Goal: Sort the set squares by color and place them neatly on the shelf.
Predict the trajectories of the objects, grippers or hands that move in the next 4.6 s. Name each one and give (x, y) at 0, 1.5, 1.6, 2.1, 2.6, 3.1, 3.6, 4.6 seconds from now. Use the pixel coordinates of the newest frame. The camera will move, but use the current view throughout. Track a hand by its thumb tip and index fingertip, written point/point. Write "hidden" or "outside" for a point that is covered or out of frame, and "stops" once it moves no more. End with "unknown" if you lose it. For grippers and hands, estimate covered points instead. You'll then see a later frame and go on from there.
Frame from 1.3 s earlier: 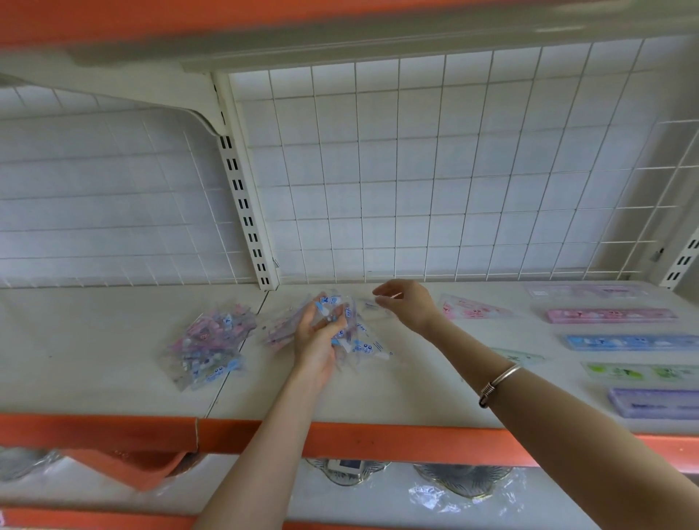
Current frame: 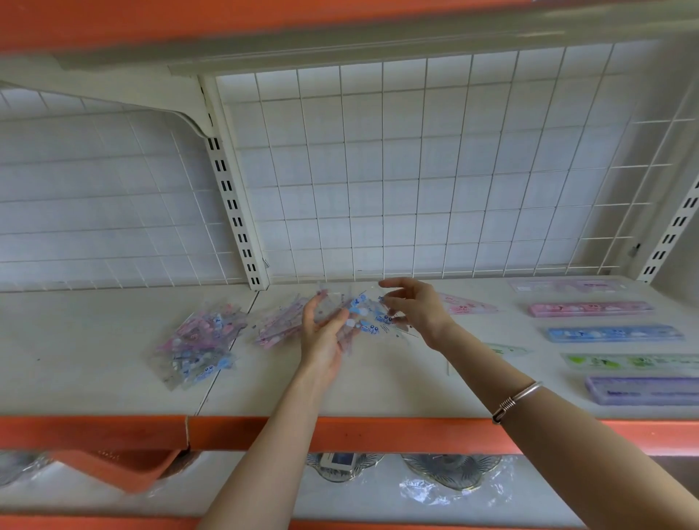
blue patterned set squares: (368, 314) (369, 350) (364, 358) (370, 359) stops
stack of clear set squares: hidden (312, 298) (311, 297) (345, 299) (379, 297) (389, 292) (398, 289) (393, 299)
left hand: (349, 312)/(332, 290) (307, 284)/(311, 266) (308, 284)/(312, 266) (357, 289)/(345, 275) (363, 309)/(371, 289) (377, 302)/(374, 294) (366, 297)/(359, 284) (373, 300)/(381, 288)
right hand: (387, 304)/(380, 288) (382, 361)/(369, 329) (379, 368)/(364, 340) (379, 302)/(380, 298) (408, 292)/(411, 288) (406, 286)/(408, 279) (428, 285)/(428, 278) (400, 317)/(388, 286)

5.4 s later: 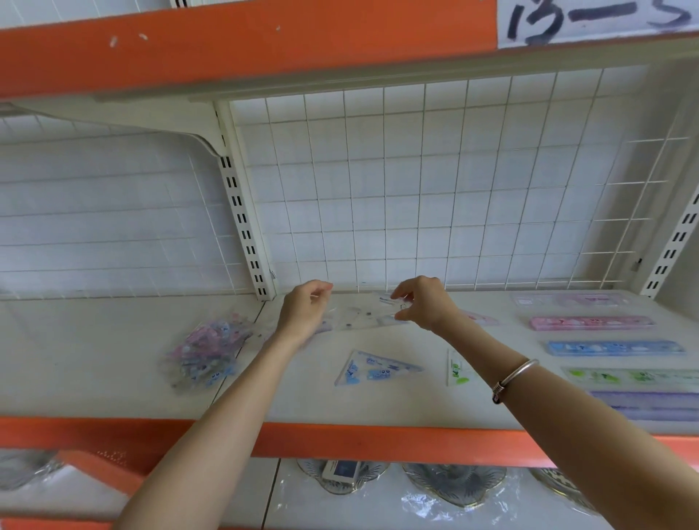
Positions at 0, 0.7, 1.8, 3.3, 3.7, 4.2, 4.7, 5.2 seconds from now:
stack of clear set squares: (375, 314) (347, 311) (341, 310) (388, 317) stops
clear set square: hidden hidden (316, 314) (413, 277) (408, 274) (411, 274) (406, 279) (398, 285)
clear set square: hidden hidden hidden (354, 293) (355, 287) (362, 293) (386, 284) (396, 289)
left hand: (326, 289)/(332, 286) (314, 335)/(304, 306) (309, 327)/(301, 298) (364, 301)/(350, 293) (362, 306)/(361, 293) (362, 296)/(362, 293) (382, 286)/(382, 276) (403, 293)/(395, 305)
right hand: (397, 316)/(393, 296) (373, 325)/(370, 308) (358, 311)/(360, 302) (433, 289)/(438, 287) (426, 287)/(430, 284) (432, 284)/(432, 282) (418, 277)/(416, 264) (389, 277)/(398, 267)

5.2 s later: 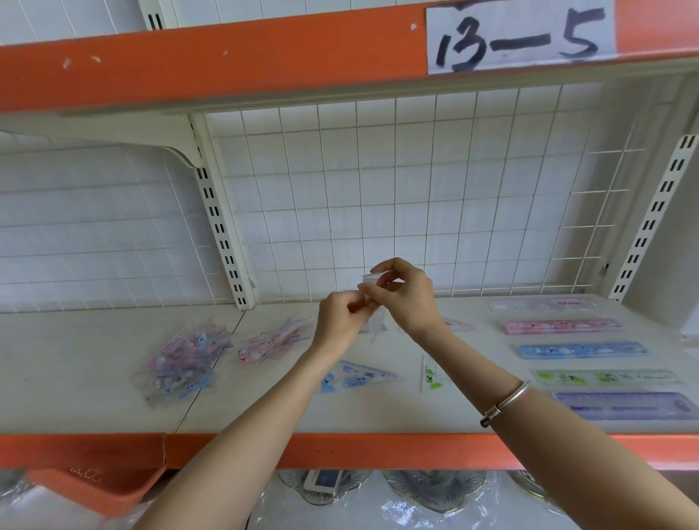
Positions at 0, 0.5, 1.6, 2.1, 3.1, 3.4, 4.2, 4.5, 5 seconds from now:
clear set square: (371, 293) (362, 285) (352, 298) (346, 322) (331, 325) (331, 325) hidden hidden hidden
clear set square: (369, 297) (357, 288) (350, 300) (344, 323) (330, 326) (330, 326) hidden hidden hidden
bunch of pink set squares: (268, 344) (268, 344) (268, 344) (268, 344) (261, 337) (257, 328) (332, 314) (346, 314) (356, 321)
left hand: (378, 301)/(371, 313) (359, 294)/(356, 285) (326, 288)/(325, 282) (293, 319)/(285, 302) (288, 335)/(277, 318) (282, 319)/(273, 313) (347, 298)/(333, 290) (352, 315)/(336, 278) (359, 318)/(340, 289)
right hand: (362, 285)/(372, 275) (370, 316)/(379, 285) (376, 313)/(372, 293) (366, 328)/(364, 316) (339, 319)/(339, 302) (335, 318)/(333, 312) (339, 326)/(352, 316) (357, 325)/(366, 313) (367, 342)/(371, 314)

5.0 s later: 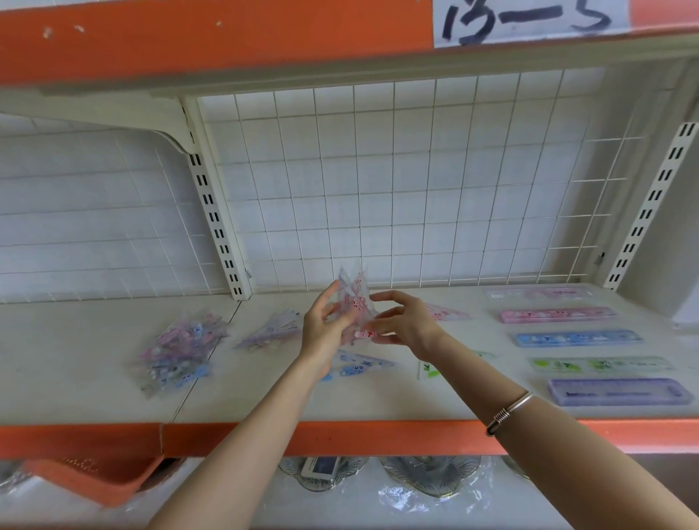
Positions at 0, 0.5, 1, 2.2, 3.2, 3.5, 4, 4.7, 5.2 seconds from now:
bunch of pink set squares: (355, 309) (369, 305) (386, 299) (413, 300) (402, 275) (410, 275) (424, 287) (406, 283) (405, 278)
pink patterned set square: hidden hidden (393, 307) (420, 312) (426, 313) (423, 313) hidden hidden hidden
left hand: (357, 307)/(337, 279) (373, 329)/(353, 283) (375, 315)/(357, 284) (387, 313)/(383, 279) (375, 296)/(362, 267) (383, 302)/(373, 272) (397, 314)/(384, 285) (384, 313)/(367, 287) (384, 311)/(367, 285)
right hand: (365, 331)/(369, 304) (383, 325)/(388, 319) (403, 318)/(406, 309) (422, 316)/(416, 291) (438, 322)/(441, 310) (436, 313)/(436, 298) (400, 324)/(416, 319) (403, 325)/(413, 314) (418, 309)/(422, 309)

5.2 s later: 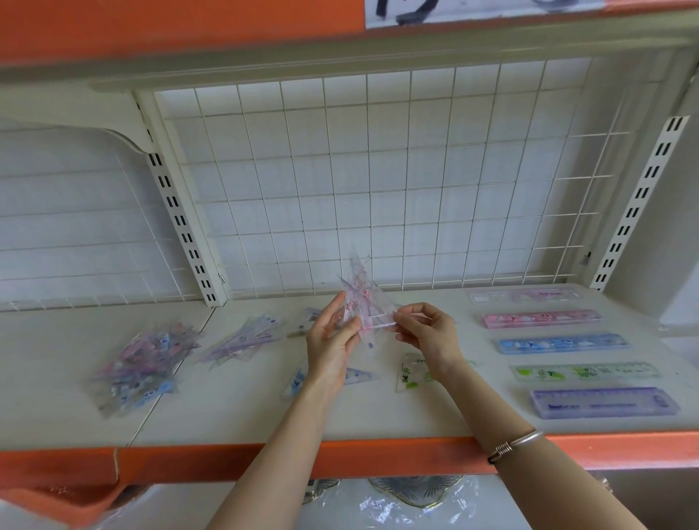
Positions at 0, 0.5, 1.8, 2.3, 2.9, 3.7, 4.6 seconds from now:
bunch of pink set squares: (358, 297) (362, 298) (351, 292) (360, 295) (350, 297) (340, 308) (283, 294)
clear set squares with printed scale: (378, 310) (381, 313) (385, 299) (398, 288) (403, 289) (363, 301) (329, 299)
left hand: (360, 318)/(342, 292) (362, 320)/(343, 292) (343, 320)/(356, 297) (377, 331)/(363, 290) (352, 311)/(349, 301) (341, 306)/(336, 302) (281, 293)/(291, 291)
right hand: (396, 316)/(400, 316) (398, 318)/(409, 314) (401, 315)/(410, 308) (398, 304)/(412, 302) (380, 304)/(384, 305) (380, 316)/(389, 320) (359, 306)/(358, 298)

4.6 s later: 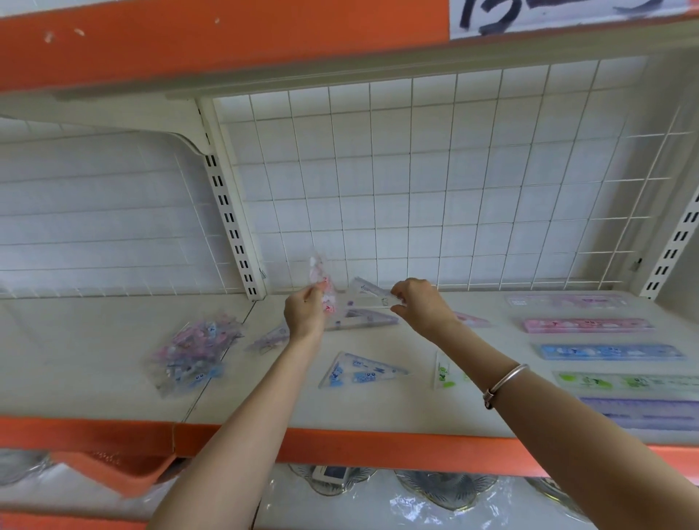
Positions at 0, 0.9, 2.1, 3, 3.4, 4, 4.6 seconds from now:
bunch of pink set squares: (323, 290) (329, 285) (392, 297) (386, 305) (395, 310) (413, 308) (442, 315)
clear set squares with printed scale: (371, 295) (370, 318) stops
left hand: (321, 289)/(330, 287) (333, 302)/(319, 273) (364, 307)/(373, 300) (377, 304)/(385, 307) (376, 304)/(368, 295) (389, 305)/(387, 302) (391, 300)/(381, 290)
right hand: (396, 304)/(394, 297) (372, 293)/(369, 280) (407, 304)/(405, 286) (407, 312)/(401, 293) (417, 314)/(412, 295) (435, 310)/(431, 295) (460, 321)/(460, 306)

